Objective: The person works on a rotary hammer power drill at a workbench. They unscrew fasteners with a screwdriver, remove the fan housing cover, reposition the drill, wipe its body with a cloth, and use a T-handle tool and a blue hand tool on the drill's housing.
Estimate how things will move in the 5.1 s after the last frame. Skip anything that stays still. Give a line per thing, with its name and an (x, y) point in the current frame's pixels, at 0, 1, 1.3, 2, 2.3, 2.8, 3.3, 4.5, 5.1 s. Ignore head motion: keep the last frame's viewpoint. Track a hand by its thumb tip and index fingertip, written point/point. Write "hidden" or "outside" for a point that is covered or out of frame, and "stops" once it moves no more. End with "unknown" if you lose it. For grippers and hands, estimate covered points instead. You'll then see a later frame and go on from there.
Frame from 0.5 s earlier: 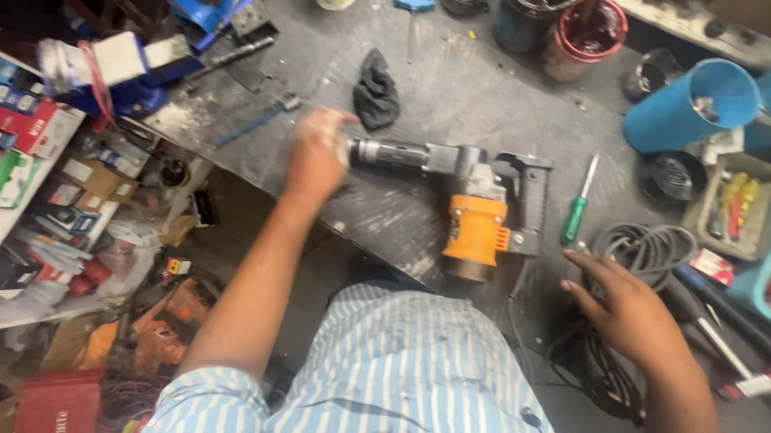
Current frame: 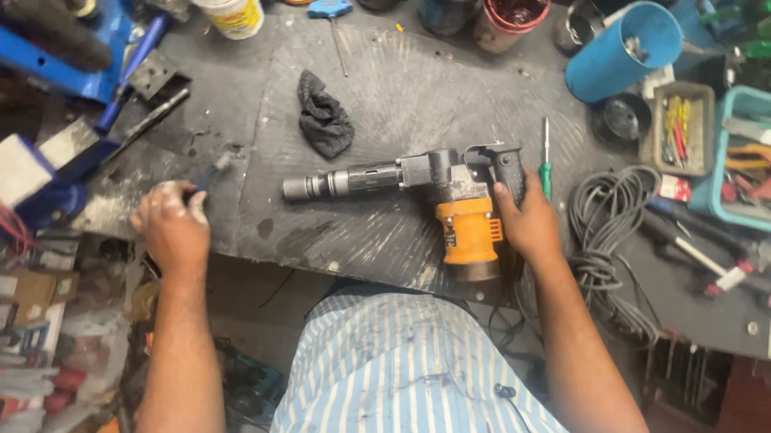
small blue-handled brush: (202, 180) (415, 212) (426, 223) (453, 236) (467, 257) (485, 259) (444, 253) (421, 216) (438, 239)
left hand: (206, 185)/(191, 183) (386, 225)/(427, 204) (397, 244)/(434, 226) (423, 248)/(455, 227) (437, 272)/(463, 247) (456, 268)/(456, 264) (406, 259)/(452, 243) (382, 238)/(421, 203) (399, 255)/(434, 231)
right hand: (498, 186)/(525, 163) (496, 197)/(522, 189) (496, 195)/(521, 187) (502, 186)/(516, 173) (503, 192)/(515, 181) (507, 187)/(516, 173) (520, 190)/(520, 176) (504, 200)/(528, 167) (504, 197)/(531, 167)

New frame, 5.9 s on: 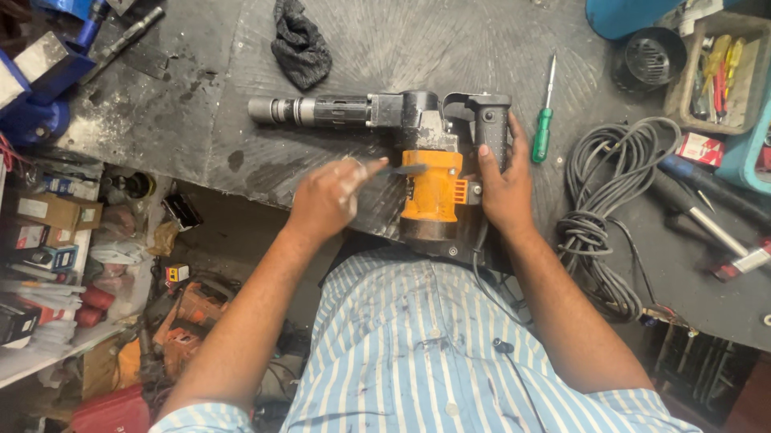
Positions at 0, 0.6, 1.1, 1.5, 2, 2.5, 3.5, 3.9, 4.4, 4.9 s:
orange and black rotary hammer drill: (428, 141) (429, 142) (430, 142) (429, 142) (427, 141) (422, 134) (410, 149) (411, 141) (406, 145) (400, 147)
small blue-handled brush: (385, 171) (382, 156) (390, 168) (381, 162) (388, 137) (374, 110) (325, 151) (380, 144) (384, 170) (378, 152)
left hand: (353, 183)/(386, 161) (398, 154)/(364, 161) (403, 167)/(368, 169) (390, 156)/(355, 155) (388, 142)/(365, 145) (368, 120)/(351, 121) (307, 168)/(322, 150) (369, 163)/(381, 127) (364, 202)/(378, 164) (358, 170)/(382, 125)
right hand: (482, 145)/(511, 108) (482, 145)/(513, 107) (482, 141)/(514, 101) (485, 148)/(511, 109) (491, 163)/(499, 132) (518, 189)/(515, 173) (418, 81)/(466, 57) (430, 69)/(459, 35) (428, 80)/(457, 52) (412, 99)/(442, 62)

